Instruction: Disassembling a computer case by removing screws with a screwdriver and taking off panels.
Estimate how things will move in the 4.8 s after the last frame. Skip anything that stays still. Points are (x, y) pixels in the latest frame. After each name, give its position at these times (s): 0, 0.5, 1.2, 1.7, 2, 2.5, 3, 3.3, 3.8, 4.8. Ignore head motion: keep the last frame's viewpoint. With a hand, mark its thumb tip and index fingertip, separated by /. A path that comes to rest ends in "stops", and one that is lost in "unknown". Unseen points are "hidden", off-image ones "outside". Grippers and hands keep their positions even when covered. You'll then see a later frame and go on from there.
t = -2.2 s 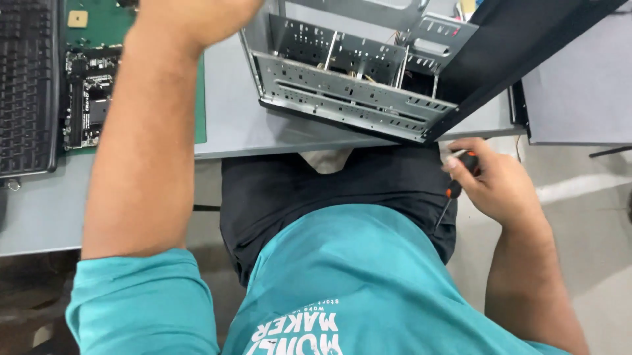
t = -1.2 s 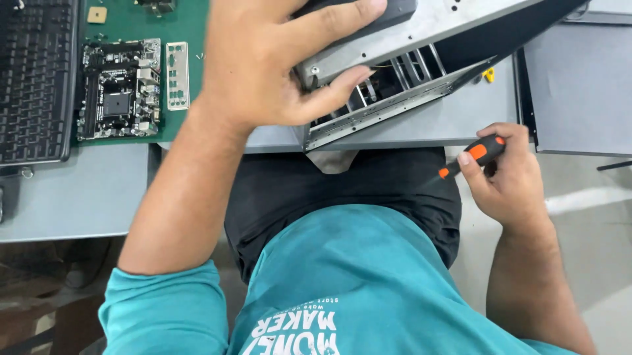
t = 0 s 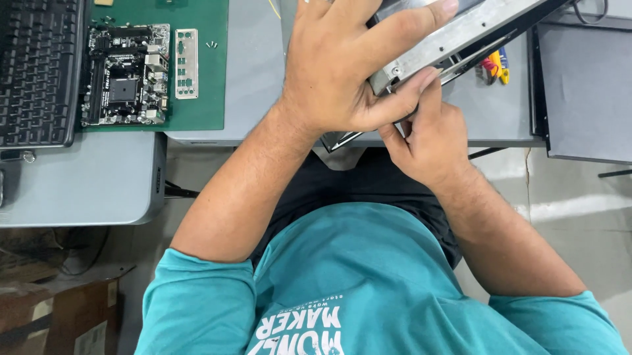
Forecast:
open metal computer case: (425, 49) (442, 43) (433, 46) (435, 49) (433, 51) (432, 52) (432, 50) (429, 51) stops
black and orange screwdriver: hidden hidden hidden hidden hidden hidden (356, 135) (369, 138) (357, 134) hidden
right hand: (381, 116)/(415, 79) (372, 124)/(391, 88) (375, 121)/(393, 83) (381, 110)/(414, 91) (369, 118)/(396, 101) (366, 133)/(385, 92) (370, 127)/(386, 100) (376, 153)/(379, 114) (358, 134)/(389, 107) (361, 119)/(366, 82)

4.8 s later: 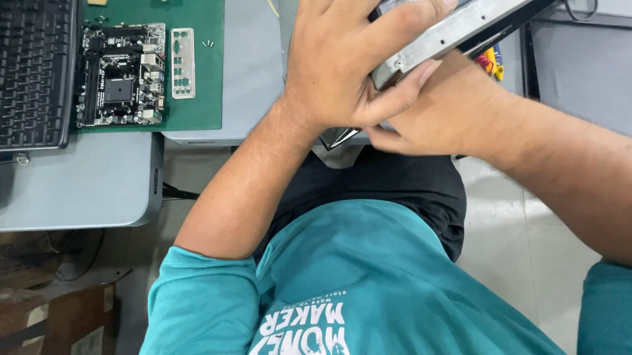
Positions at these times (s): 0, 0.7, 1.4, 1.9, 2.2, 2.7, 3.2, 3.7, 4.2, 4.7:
open metal computer case: (433, 44) (434, 44) (432, 45) (434, 46) (433, 46) (438, 31) (444, 15) stops
black and orange screwdriver: hidden hidden (371, 130) (374, 127) (372, 130) (367, 122) (370, 100) (398, 110) stops
right hand: (365, 114)/(370, 76) (381, 121)/(395, 95) (378, 119)/(403, 105) (384, 121)/(394, 90) (380, 123)/(402, 98) (375, 133)/(381, 110) (384, 108)/(379, 89) (416, 89)/(416, 90) (423, 76)/(419, 87) (422, 77)/(416, 89)

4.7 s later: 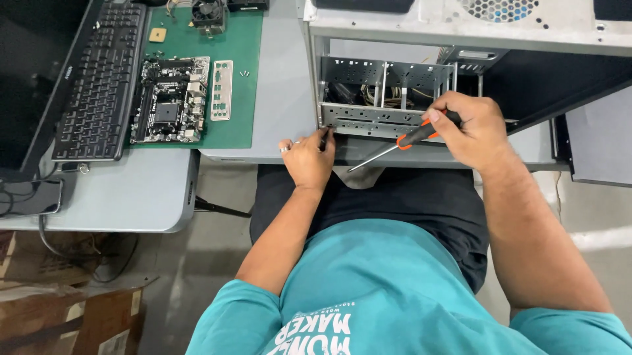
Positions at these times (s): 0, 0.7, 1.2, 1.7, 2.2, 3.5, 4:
open metal computer case: (444, 57) (444, 57) (444, 57) (447, 44) (468, 52) (396, 50) (401, 46)
black and orange screwdriver: (414, 137) (411, 137) (415, 135) (499, 131) (553, 174) (511, 192) (517, 139)
left hand: (326, 133)/(323, 133) (242, 94)/(242, 92) (227, 70)/(225, 75) (314, 108)/(316, 93) (320, 120)/(323, 107) (264, 121)/(266, 95) (266, 128)/(269, 102)
right hand: (432, 106)/(428, 116) (428, 109)/(424, 118) (434, 111)/(429, 115) (534, 84)/(524, 106) (522, 107)/(547, 95) (494, 178)/(489, 164) (531, 154)/(527, 146)

